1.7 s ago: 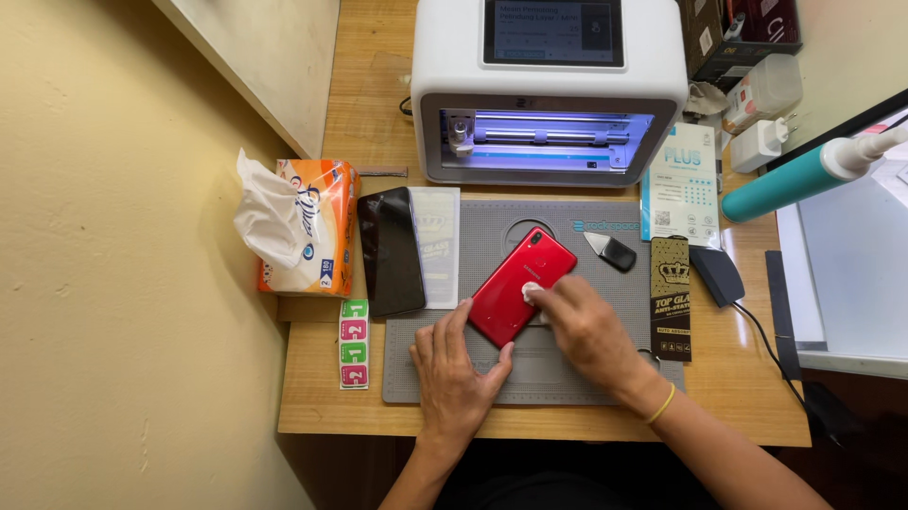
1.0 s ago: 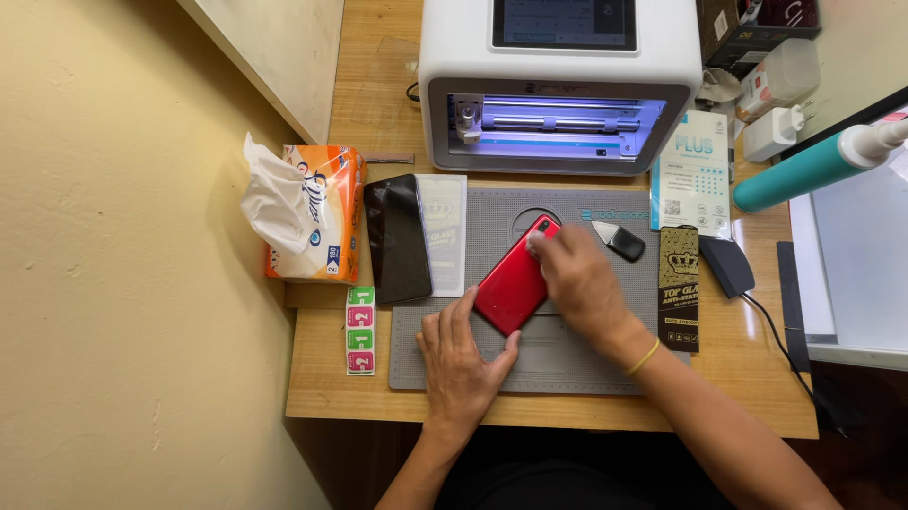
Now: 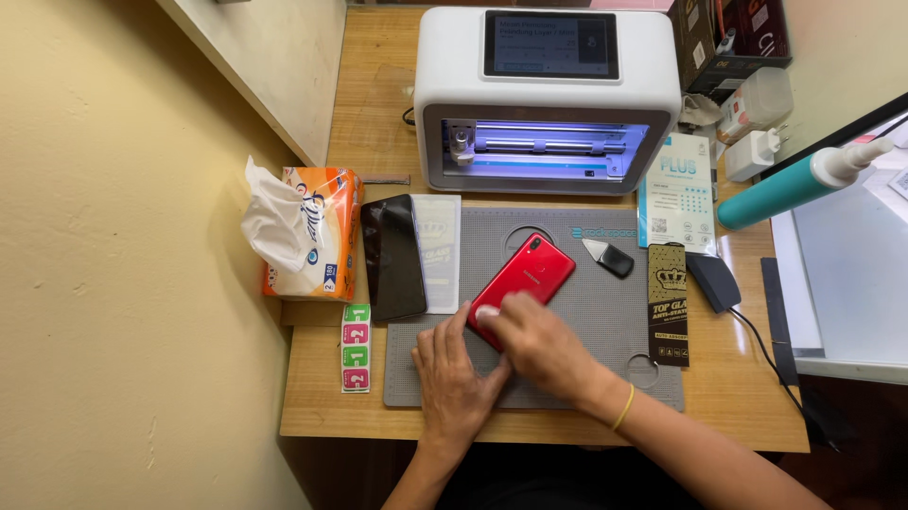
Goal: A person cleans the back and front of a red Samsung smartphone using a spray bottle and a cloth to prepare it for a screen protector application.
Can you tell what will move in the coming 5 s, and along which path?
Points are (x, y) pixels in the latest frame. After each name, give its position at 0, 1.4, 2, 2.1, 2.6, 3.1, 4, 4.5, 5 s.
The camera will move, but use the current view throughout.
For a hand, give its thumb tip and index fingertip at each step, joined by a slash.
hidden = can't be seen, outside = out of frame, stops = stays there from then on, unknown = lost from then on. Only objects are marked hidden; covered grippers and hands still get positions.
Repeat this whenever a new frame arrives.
small crumpled white wipe: (487, 313) (512, 268) (510, 261) (507, 266) (534, 278) (525, 259) (521, 247) (540, 235) (528, 296)
right hand: (492, 329)/(484, 317) (524, 281)/(511, 271) (521, 279)/(509, 266) (515, 281)/(504, 271) (536, 287)/(535, 278) (528, 273)/(528, 262) (524, 256)/(523, 258) (545, 238)/(544, 237) (526, 308)/(521, 306)

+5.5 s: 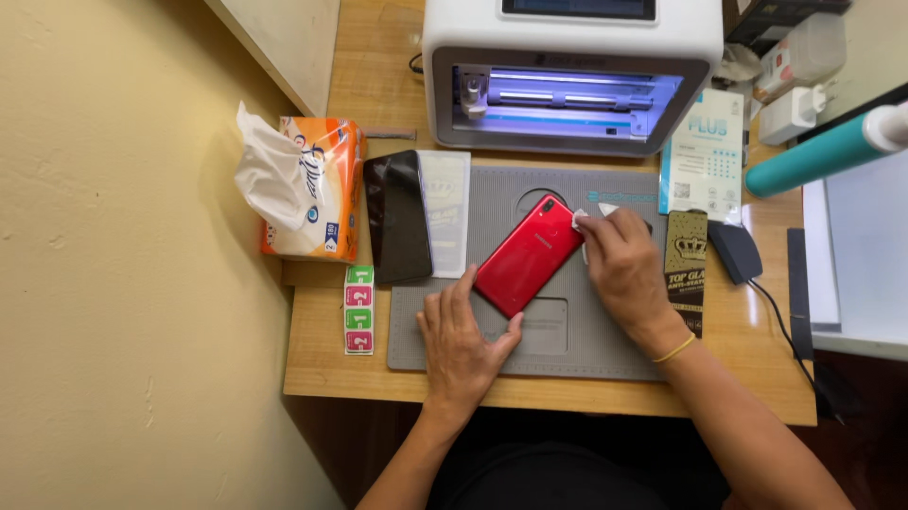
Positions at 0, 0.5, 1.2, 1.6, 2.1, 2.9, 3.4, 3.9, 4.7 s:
red Samsung smartphone: (531, 256) (531, 256) (531, 256) (531, 256) (531, 256) (531, 256) (531, 256) (538, 246) (492, 229)
small crumpled white wipe: (580, 221) (577, 229) (491, 279) (519, 219) (494, 259) (545, 255) (561, 237) (595, 272) (586, 274)
left hand: (517, 317)/(472, 269) (519, 317)/(474, 268) (516, 324)/(472, 268) (516, 316)/(468, 263) (522, 318)/(454, 263) (519, 317)/(457, 263) (518, 314)/(466, 261) (561, 278)/(523, 226) (514, 220)/(501, 197)
right hand: (583, 226)/(581, 224) (581, 234)/(577, 229) (496, 288)/(486, 285) (526, 225)/(521, 221) (507, 270)/(496, 263) (557, 268)/(539, 262) (569, 243)/(556, 242) (598, 257)/(590, 246) (588, 261)/(579, 252)

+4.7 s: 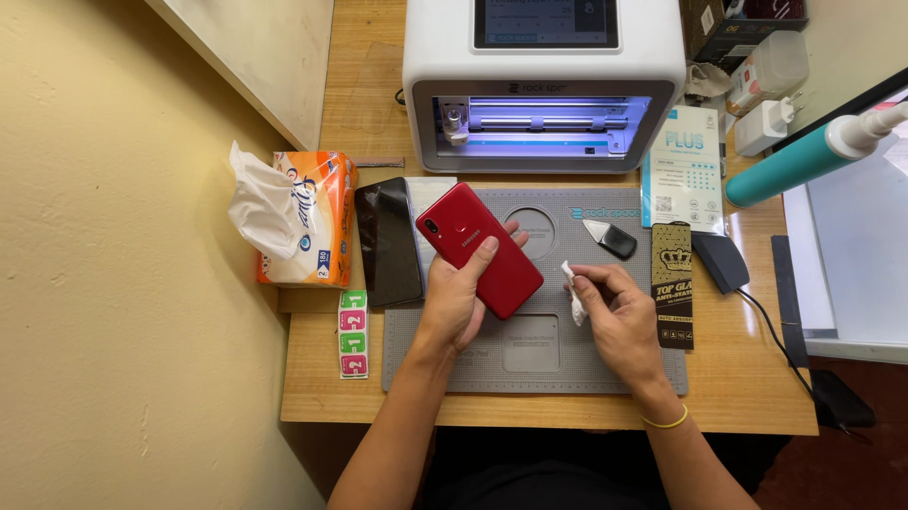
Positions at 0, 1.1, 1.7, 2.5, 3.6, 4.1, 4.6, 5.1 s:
red Samsung smartphone: (480, 251) (481, 252) (478, 255) (506, 269) (509, 277) (507, 276) (489, 248) (465, 241)
small crumpled white wipe: (575, 290) (520, 293) (530, 270) (529, 296) (539, 242) (529, 275) (535, 295) (511, 280)
left hand: (499, 242)/(487, 220) (500, 248)/(493, 224) (501, 249)/(492, 225) (519, 244)/(487, 196) (524, 254)/(501, 200) (519, 249)/(497, 200) (487, 222)/(505, 225) (455, 218)/(477, 206)
right hand: (575, 278)/(567, 270) (526, 302)/(518, 297) (535, 278)/(529, 275) (545, 305)/(528, 297) (554, 245)/(536, 240) (537, 285)/(524, 278) (540, 307)/(534, 290) (520, 288)/(511, 281)

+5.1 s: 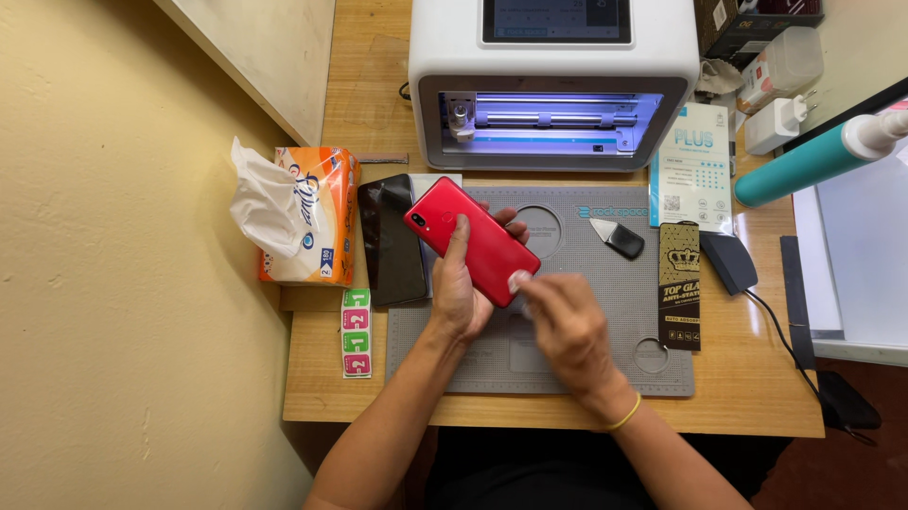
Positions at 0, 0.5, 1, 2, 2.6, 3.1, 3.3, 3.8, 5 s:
red Samsung smartphone: (472, 241) (471, 241) (469, 244) (471, 247) (471, 245) (470, 247) (470, 246) (471, 244) (536, 275)
small crumpled white wipe: (519, 282) (534, 264) (514, 289) (520, 296) (514, 303) (526, 277) (514, 296) (513, 289) (577, 262)
left hand: (463, 218)/(484, 205) (462, 217)/(482, 202) (478, 227)/(476, 209) (488, 233)/(481, 211) (489, 231)/(480, 208) (488, 232)/(480, 209) (488, 232)/(479, 208) (490, 230)/(482, 206) (531, 265)/(527, 234)
right hand: (529, 290)/(520, 283) (538, 268)/(531, 259) (515, 300)/(509, 292) (517, 294)/(522, 292) (511, 303)/(513, 303) (526, 271)/(531, 274) (513, 295)/(516, 299) (514, 287)/(517, 287) (575, 269)/(575, 264)

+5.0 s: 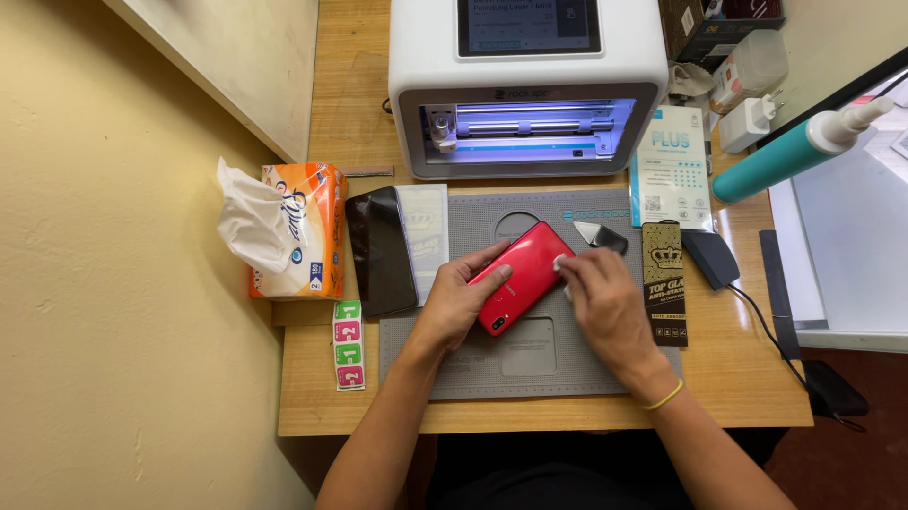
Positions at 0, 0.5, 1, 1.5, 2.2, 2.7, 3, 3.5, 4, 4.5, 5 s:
red Samsung smartphone: (522, 279) (522, 277) (523, 278) (522, 275) (526, 275) (523, 277) (523, 277) (521, 276) (522, 252) (536, 266) (529, 264)
small crumpled white wipe: (562, 265) (521, 275) (513, 238) (508, 244) (509, 248) (520, 256) (497, 259) (537, 222) (596, 225) (555, 242) (552, 241)
left hand: (516, 269)/(512, 239) (524, 290)/(516, 249) (523, 292)/(514, 251) (522, 290)/(514, 249) (524, 288)/(514, 246) (522, 286)/(514, 245) (524, 287)/(518, 245) (521, 288)/(514, 245) (516, 281)/(523, 246) (524, 286)/(535, 256) (523, 285)/(531, 253)
right hand: (560, 272)/(560, 266) (519, 283)/(520, 279) (514, 240)/(514, 244) (511, 250)/(513, 253) (510, 253)/(511, 252) (523, 265)/(517, 262) (497, 266)/(494, 262) (535, 225)/(537, 223) (599, 223)/(594, 214) (561, 255)/(551, 246) (555, 252)/(543, 244)

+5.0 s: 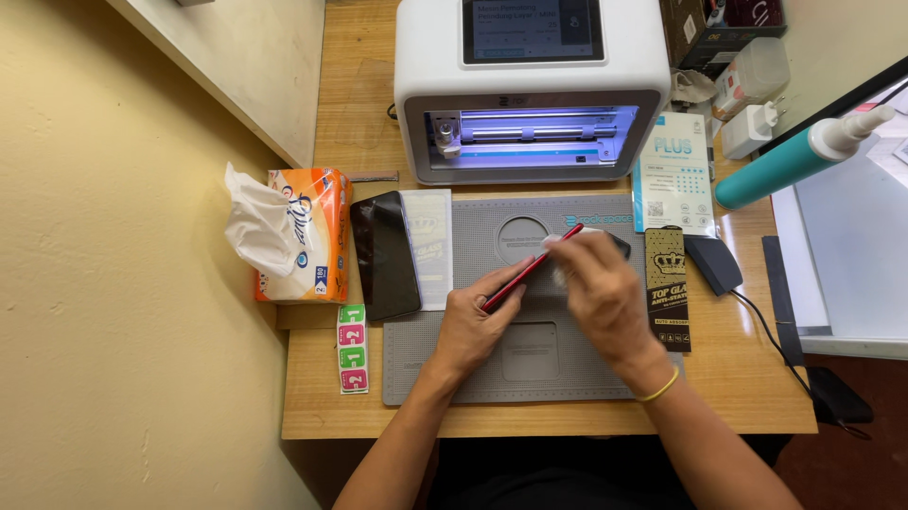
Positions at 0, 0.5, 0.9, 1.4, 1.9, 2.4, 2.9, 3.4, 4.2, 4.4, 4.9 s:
red Samsung smartphone: (531, 268) (532, 268) (526, 265) (536, 267) (535, 275) (501, 282) (490, 259) (477, 246) (520, 272) (523, 282) (525, 291)
small crumpled white wipe: (553, 245) (540, 251) (572, 217) (583, 235) (572, 248) (529, 227) (532, 306) (522, 294) (609, 282) (607, 280) (576, 261)
left hand: (525, 288)/(532, 257) (522, 288)/(532, 255) (520, 290)/(527, 261) (530, 289)/(549, 248) (545, 287)/(559, 252) (511, 244)/(502, 204) (483, 223)/(484, 213) (462, 220)/(461, 203) (571, 278)/(555, 220) (569, 317)/(568, 238) (569, 270)/(565, 239)
right hand: (557, 255)/(545, 247) (553, 261)/(534, 251) (580, 223)/(571, 216) (598, 240)/(585, 230) (593, 246)/(575, 243) (544, 226)/(531, 223) (546, 312)/(528, 306) (529, 305)/(519, 292) (616, 283)/(622, 261) (617, 275)/(628, 266) (592, 256)/(594, 242)

